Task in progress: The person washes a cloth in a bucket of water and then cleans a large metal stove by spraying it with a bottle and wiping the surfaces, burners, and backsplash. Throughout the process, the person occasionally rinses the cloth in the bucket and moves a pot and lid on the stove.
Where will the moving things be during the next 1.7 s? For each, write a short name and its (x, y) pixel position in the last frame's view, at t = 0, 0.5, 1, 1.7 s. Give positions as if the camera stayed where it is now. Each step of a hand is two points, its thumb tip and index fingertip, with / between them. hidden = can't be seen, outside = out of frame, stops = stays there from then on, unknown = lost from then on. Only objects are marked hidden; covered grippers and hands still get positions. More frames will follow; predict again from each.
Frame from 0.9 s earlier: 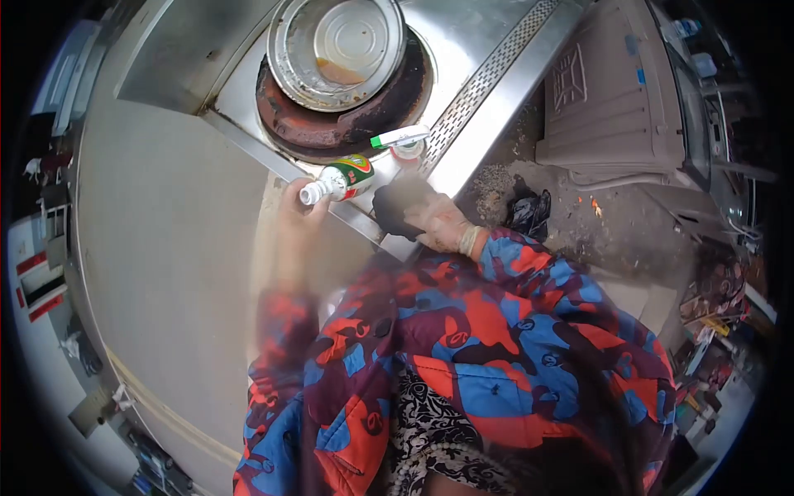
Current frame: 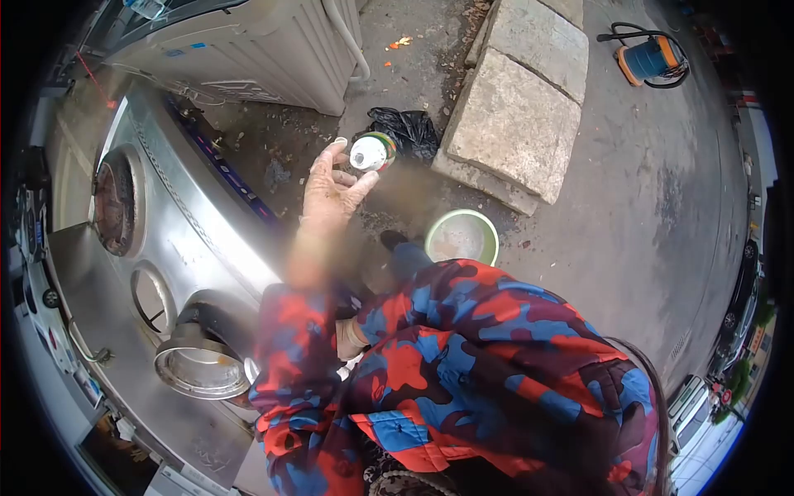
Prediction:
white plastic bottle with green label: (372, 151) (435, 122) (435, 122) hidden
left hand: (366, 182)/(341, 150) (335, 304)/(324, 286) (333, 411)/(324, 401) outside
right hand: (343, 347)/(335, 344) (332, 349)/(322, 345) (333, 359)/(320, 353) (323, 358)/(314, 353)

